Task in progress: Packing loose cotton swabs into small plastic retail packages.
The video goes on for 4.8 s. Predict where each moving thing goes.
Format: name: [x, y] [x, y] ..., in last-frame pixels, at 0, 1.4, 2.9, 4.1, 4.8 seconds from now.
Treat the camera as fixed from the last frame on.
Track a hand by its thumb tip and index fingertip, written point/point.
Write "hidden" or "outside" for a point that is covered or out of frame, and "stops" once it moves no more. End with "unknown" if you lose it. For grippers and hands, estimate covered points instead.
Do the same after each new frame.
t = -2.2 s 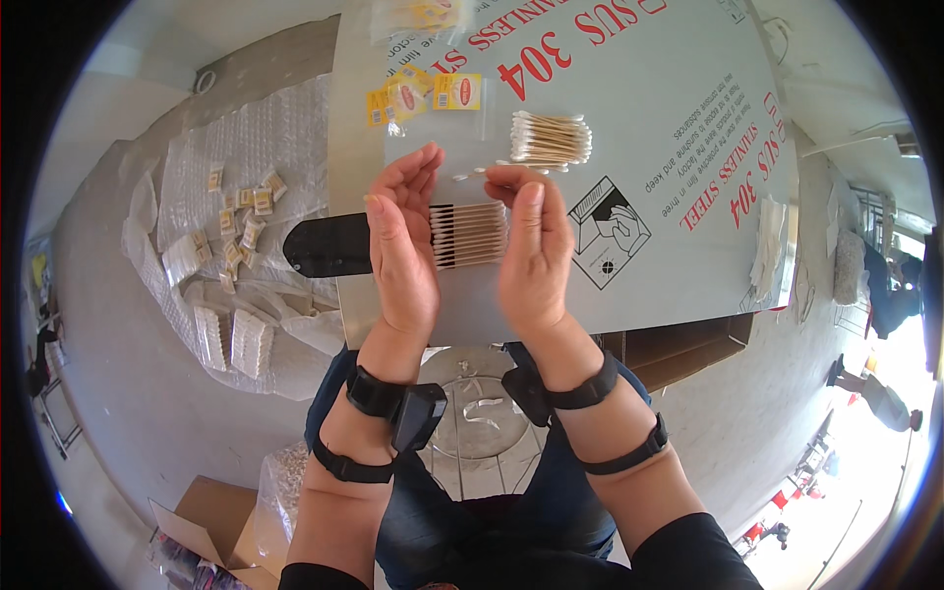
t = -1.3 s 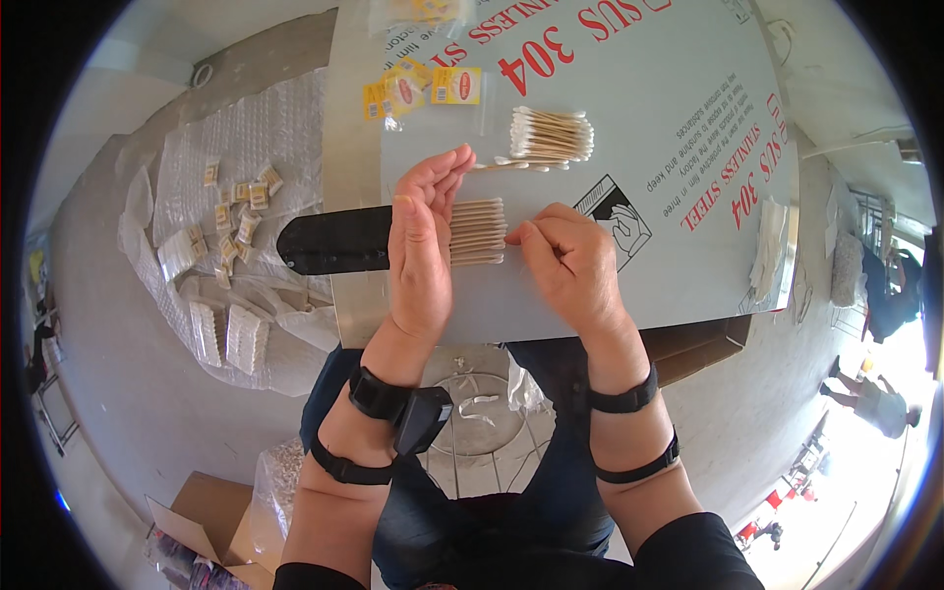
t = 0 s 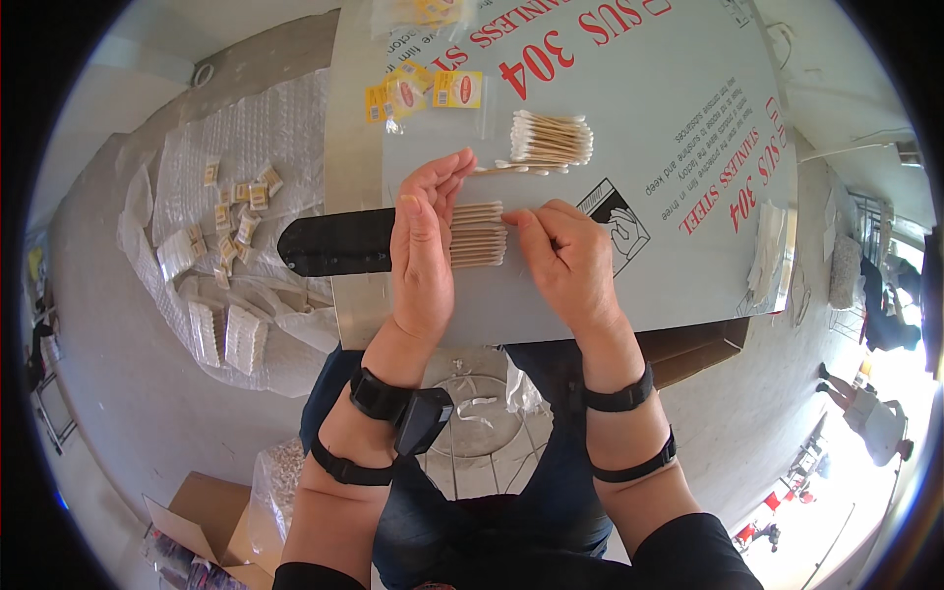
clear plastic bag: [443, 118] [443, 118] [444, 116] [403, 180] [334, 207]
yellow paper label: [457, 90] [457, 90] [457, 90] [446, 184] [471, 97]
right hand: [522, 221]/[518, 230] [532, 182]/[532, 178] [544, 171]/[535, 164] [449, 176]/[460, 156] [430, 161]/[445, 135]

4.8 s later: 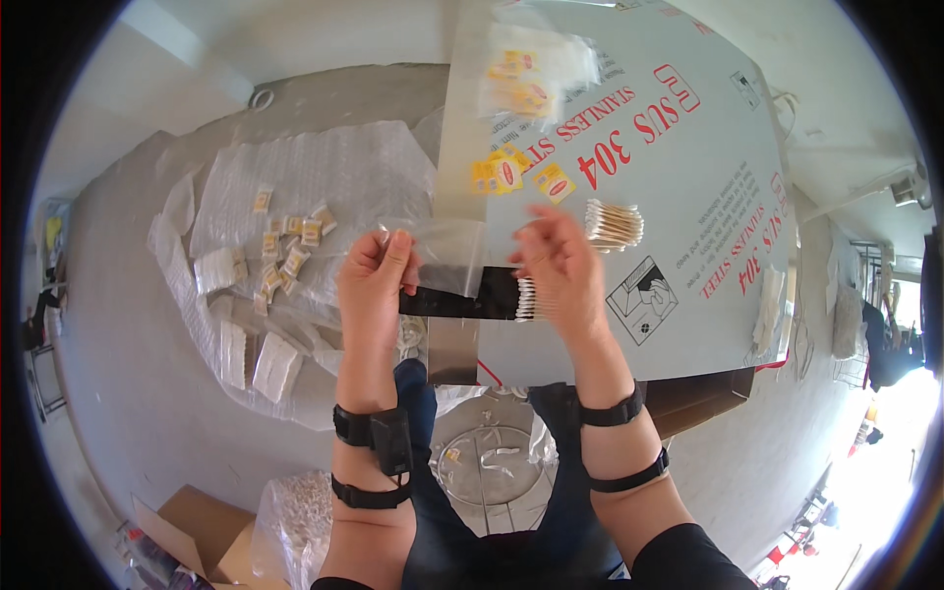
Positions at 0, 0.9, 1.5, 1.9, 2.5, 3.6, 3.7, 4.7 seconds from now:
clear plastic bag: [445, 258] [420, 332] [417, 329] [415, 313] [419, 316] [451, 291] [452, 291] [475, 291]
left hand: [399, 230]/[406, 245] [402, 284]/[401, 296] [416, 302]/[409, 311] [417, 312]/[406, 326] [421, 320]/[424, 275] [382, 293]/[395, 257] [384, 292]/[398, 257] [445, 324]/[460, 263]
right hand: [528, 232]/[536, 212] [426, 307]/[419, 281] [433, 309]/[427, 277] [440, 318]/[429, 305] [425, 328]/[418, 295] [518, 276]/[514, 262] [522, 274]/[518, 261] [570, 287]/[572, 261]

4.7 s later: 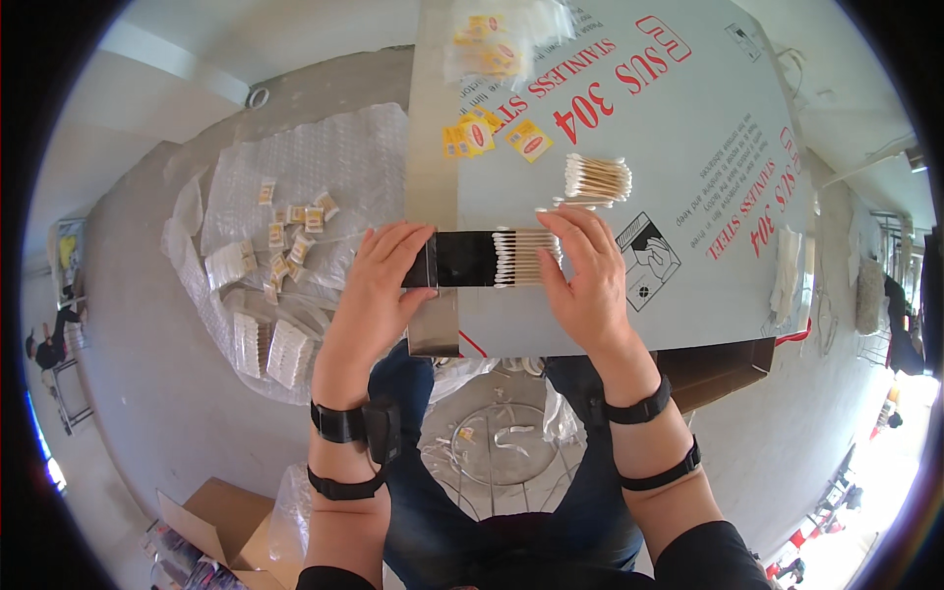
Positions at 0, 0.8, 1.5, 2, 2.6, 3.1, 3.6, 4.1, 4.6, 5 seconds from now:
row of cotton swabs: [525, 258] [531, 260] [524, 257] [526, 256] [507, 255] [474, 258] [454, 258] [428, 254] stops
clear plastic bag: [450, 258] [422, 258] [422, 258] [422, 258] [458, 255] [432, 251] [419, 250] [406, 243] [405, 262] [402, 265]
left hand: [426, 295]/[433, 231] [542, 280]/[526, 219] [541, 297]/[517, 229] [546, 298]/[520, 227] [472, 265]/[451, 235] [429, 263]/[418, 261] [427, 261]/[418, 266] [424, 254]/[418, 258] [343, 247]/[399, 195] [336, 250]/[391, 193]
right hand: [553, 249]/[551, 220] [536, 282]/[545, 221] [522, 278]/[535, 225] [527, 279]/[537, 230] [521, 278]/[531, 226] [493, 282]/[499, 228] [474, 281]/[480, 228] [448, 283]/[451, 231] [436, 285]/[452, 230] [433, 298]/[465, 228]

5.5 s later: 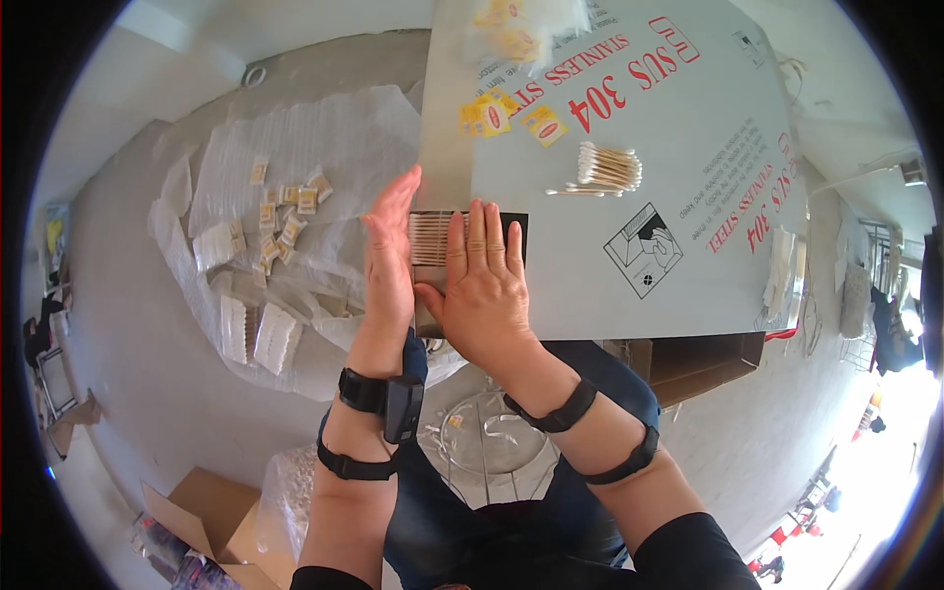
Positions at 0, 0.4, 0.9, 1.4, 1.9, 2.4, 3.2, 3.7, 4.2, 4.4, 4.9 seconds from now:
yellow paper label: [544, 125] [544, 125] [522, 146] [506, 187] [529, 200] [485, 230] [439, 241] stops
small bunch of loose cotton swabs: [590, 190] [590, 190] [590, 190] [590, 190] [590, 190] [590, 190] [590, 190] [577, 190] [572, 202] [567, 219] [580, 222]
left hand: [359, 219]/[413, 172] [457, 187]/[458, 158] [534, 210]/[534, 166] [507, 198]/[489, 172] [546, 210]/[524, 189] [357, 181]/[390, 173] [349, 191]/[404, 173] [359, 192]/[405, 170] [448, 184]/[484, 169] [524, 194]/[531, 181] [549, 241]/[563, 219]
right hand: [422, 288]/[464, 217] [488, 249]/[529, 183] [606, 204]/[624, 172] [599, 198]/[605, 174] [558, 209]/[558, 197] [508, 223]/[515, 220] [463, 232]/[468, 222] [586, 204]/[588, 189] [597, 218]/[591, 203] [594, 226]/[588, 209] [602, 225]/[598, 212]

